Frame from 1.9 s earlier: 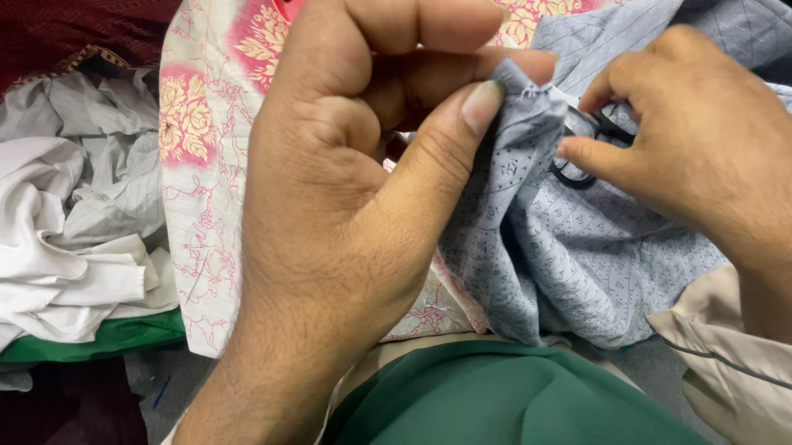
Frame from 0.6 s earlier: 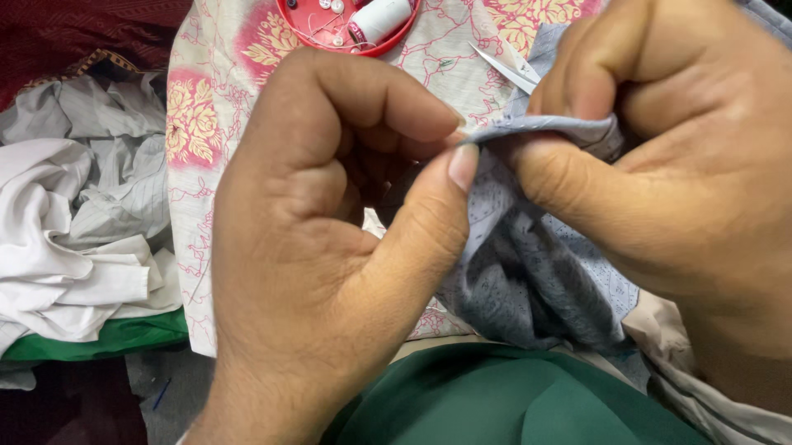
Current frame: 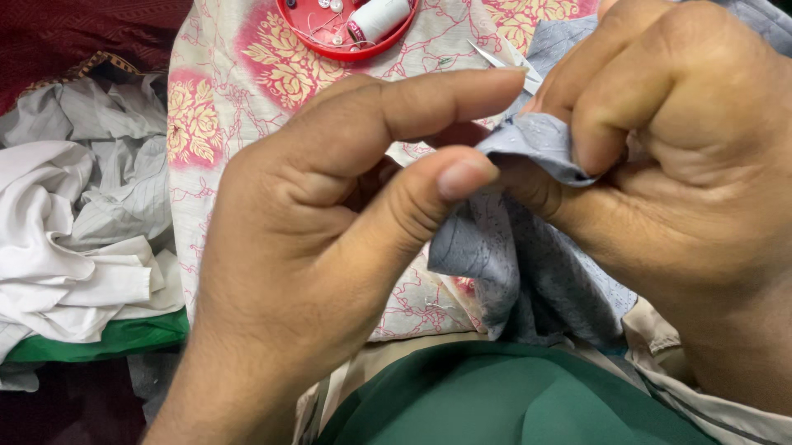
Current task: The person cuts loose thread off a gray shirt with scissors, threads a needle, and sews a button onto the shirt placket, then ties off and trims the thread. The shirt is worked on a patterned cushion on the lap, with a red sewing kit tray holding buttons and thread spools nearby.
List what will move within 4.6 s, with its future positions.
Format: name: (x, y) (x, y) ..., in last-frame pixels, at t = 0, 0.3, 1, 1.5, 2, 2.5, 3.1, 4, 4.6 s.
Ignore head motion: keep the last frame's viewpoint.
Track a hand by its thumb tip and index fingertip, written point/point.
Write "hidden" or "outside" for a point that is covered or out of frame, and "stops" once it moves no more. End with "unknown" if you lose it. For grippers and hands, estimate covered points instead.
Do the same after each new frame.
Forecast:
gray patterned shirt: (544, 235) (552, 248) (543, 240) (544, 236) (554, 240) (558, 229) (557, 222) (559, 212) (530, 207)
left hand: (486, 166)/(494, 86) (485, 194)/(489, 144) (447, 190)/(450, 195) (320, 124)/(363, 133) (454, 215)/(445, 206) (418, 181)/(427, 233) (501, 203)/(474, 151) (260, 105)/(301, 154) (440, 114)/(411, 92)
right hand: (475, 175)/(588, 144) (471, 203)/(570, 160) (499, 204)/(536, 176) (488, 201)/(520, 175) (534, 170)/(518, 159) (561, 149)/(515, 176) (544, 124)/(490, 159) (545, 123)/(514, 166) (562, 33)/(506, 90)

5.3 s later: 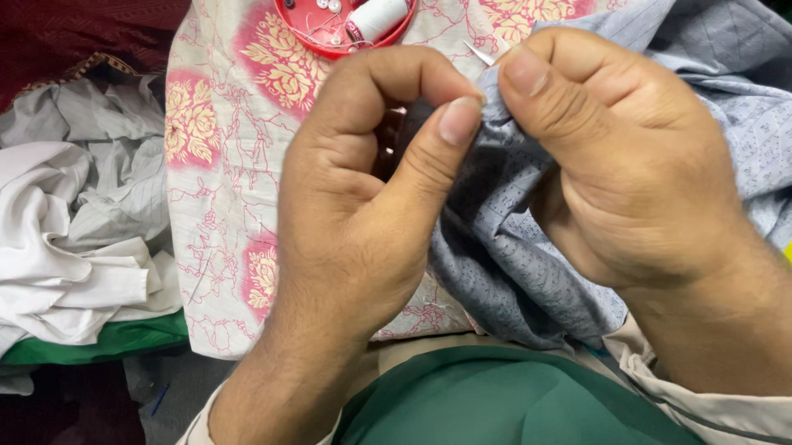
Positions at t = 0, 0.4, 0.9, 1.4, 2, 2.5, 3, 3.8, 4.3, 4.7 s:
gray patterned shirt: (544, 216) (640, 165) (583, 207) (534, 231) (509, 217) (496, 219) (481, 197) (496, 194) (492, 201) (490, 202)
left hand: (477, 104)/(464, 106) (368, 135)/(403, 159) (443, 210)/(438, 211) (443, 226)/(439, 221) (440, 245)/(437, 234) (439, 243)/(442, 230) (389, 192)/(399, 188) (390, 194)/(404, 191) (396, 197)/(407, 192) (395, 198)/(411, 191)
right hand: (534, 61)/(500, 111) (453, 135)/(443, 164) (453, 189)/(465, 159) (402, 22)/(413, 9) outside (349, 10)/outside outside (387, 114)/(392, 92) (367, 67)/(359, 44) (359, 70)/(361, 49)

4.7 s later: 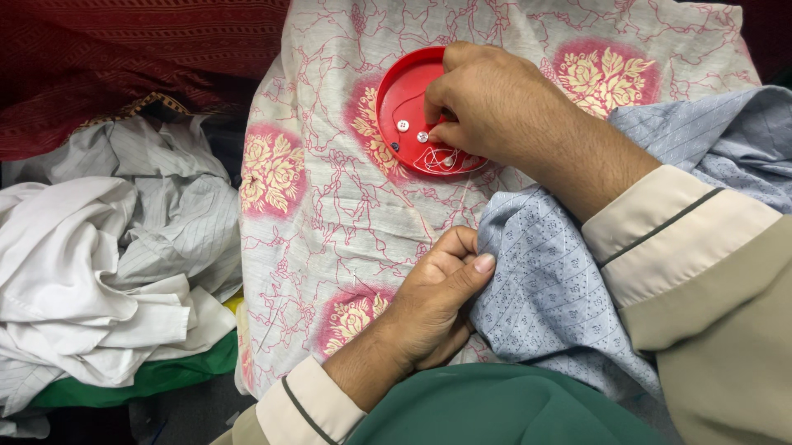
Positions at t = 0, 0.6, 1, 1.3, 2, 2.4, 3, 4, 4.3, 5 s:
gray patterned shirt: (575, 266) (595, 262) (673, 271) (731, 266) (761, 229) (739, 247) (641, 261) (623, 233) (625, 260) (728, 254)
small white button: (443, 116) (453, 111) (679, 207) (725, 241) (651, 287) (639, 284) (493, 109) (449, 112) (435, 113) (435, 113)
small white button: (402, 125) (402, 125) (402, 125) (402, 125) (402, 125) (402, 125) (402, 125) (454, 109) (486, 99) (665, 265)
left hand: (484, 257)/(493, 249) (488, 244)/(491, 239) (547, 274)/(531, 199) (610, 301)/(585, 219) (621, 321)/(615, 218) (590, 314)/(579, 213) (473, 270)/(479, 237) (472, 279)/(473, 246) (464, 259)/(459, 236) (609, 323)/(564, 206)
right hand: (439, 138)/(441, 121) (452, 108)/(463, 96) (648, 213)/(674, 182) (691, 268)/(728, 241) (650, 311)/(648, 266) (629, 303)/(645, 264) (502, 122)/(499, 108) (403, 142)/(414, 130) (495, 119)/(497, 96) (665, 290)/(748, 205)

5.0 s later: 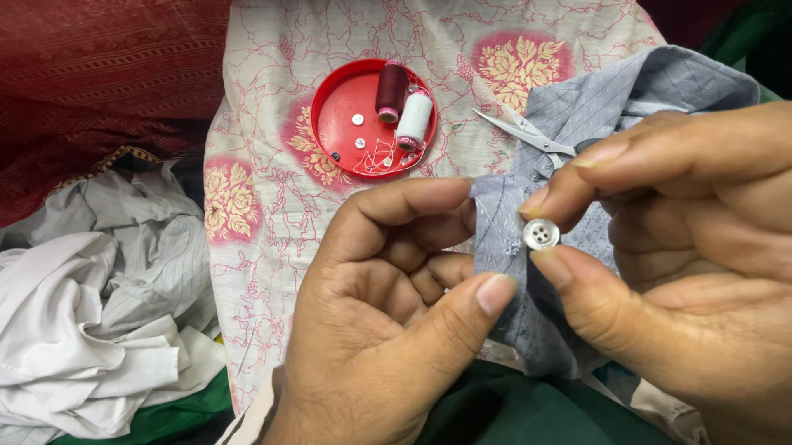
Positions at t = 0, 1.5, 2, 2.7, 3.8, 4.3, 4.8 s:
gray patterned shirt: (594, 216) (610, 223) (628, 252) (601, 269) (585, 250) (568, 257) (557, 258)
small white button: (541, 235) (501, 260) hidden hidden hidden hidden hidden
left hand: (498, 298)/(454, 192) (483, 273)/(459, 211) (530, 349)/(473, 320) (433, 388)/(381, 359) (403, 340)/(370, 325) (400, 372)/(372, 357) (406, 290)/(418, 269)
right hand: (554, 259)/(601, 166) (524, 276)/(525, 245) (495, 301)/(464, 291) (473, 221)/(429, 231) outside/(546, 30) (516, 55)/(485, 56) (524, 59)/(497, 37)

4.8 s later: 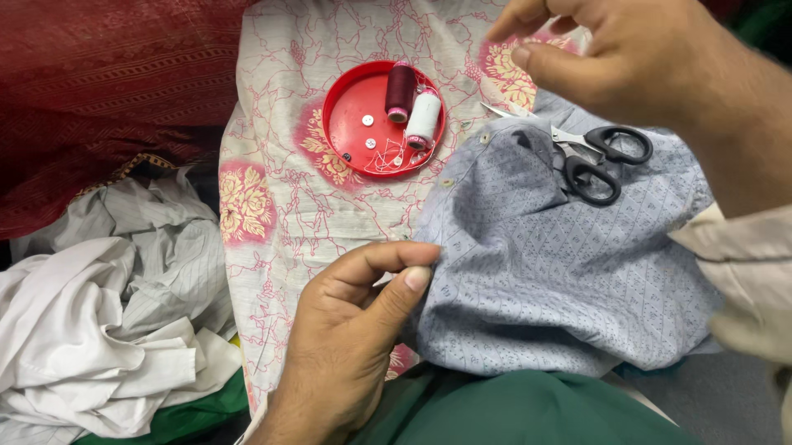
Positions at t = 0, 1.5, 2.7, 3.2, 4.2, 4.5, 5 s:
gray patterned shirt: (569, 247) (644, 203) (651, 201) (617, 200) (622, 192) (621, 194) (643, 193)
small white button: hidden (481, 262) (499, 264) hidden hidden (586, 215) (631, 197)
left hand: (420, 281)/(431, 260) (445, 267)/(471, 234) (469, 290)/(427, 222) (502, 302)/(459, 280) (518, 309)/(510, 227) (480, 267)/(457, 195) (467, 276)/(425, 202)
right hand: (533, 52)/(506, 31) (488, 282)/(493, 239) (505, 289)/(515, 244) (511, 316)/(467, 249) (566, 238)/(562, 218) (597, 230)/(598, 211) (643, 211)/(647, 191)

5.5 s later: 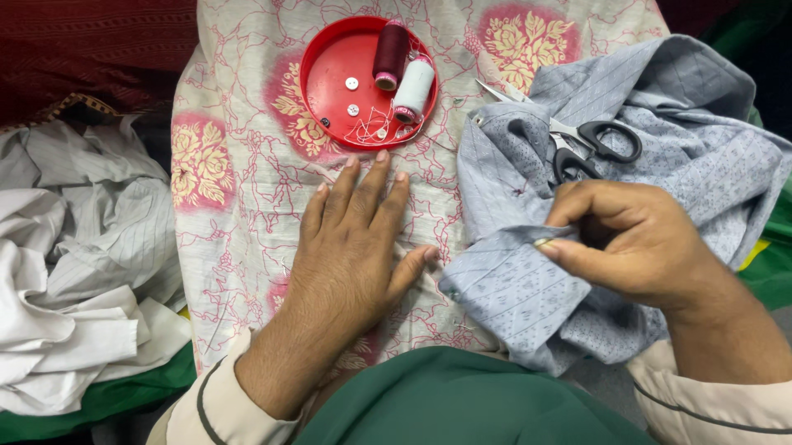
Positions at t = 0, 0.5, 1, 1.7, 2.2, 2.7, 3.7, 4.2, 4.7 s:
gray patterned shirt: (606, 198) (610, 228) (615, 218) (618, 206) (625, 205) (643, 207) (674, 190) stops
small white button: (542, 242) (511, 279) (493, 265) (483, 247) (482, 243) hidden hidden (549, 242) (552, 253)
threaded sewing needle: hidden hidden hidden (383, 112) (389, 139) (388, 143) (526, 214) (528, 227) (531, 244)
left hand: (430, 254)/(398, 176) (364, 153)/(364, 86) (417, 153)/(398, 140) (395, 123)/(373, 103) (385, 151)/(387, 135) (400, 153)/(395, 144) (505, 223)/(508, 220) (513, 233)/(509, 230) (518, 246)/(518, 239)
right hand: (549, 254)/(550, 243) (516, 292)/(522, 280) (499, 278)/(498, 264) (487, 256)/(487, 245) (484, 253)/(486, 246) (492, 232)/(494, 223) (556, 234)/(544, 206) (569, 251)/(553, 231) (571, 260)/(559, 243)

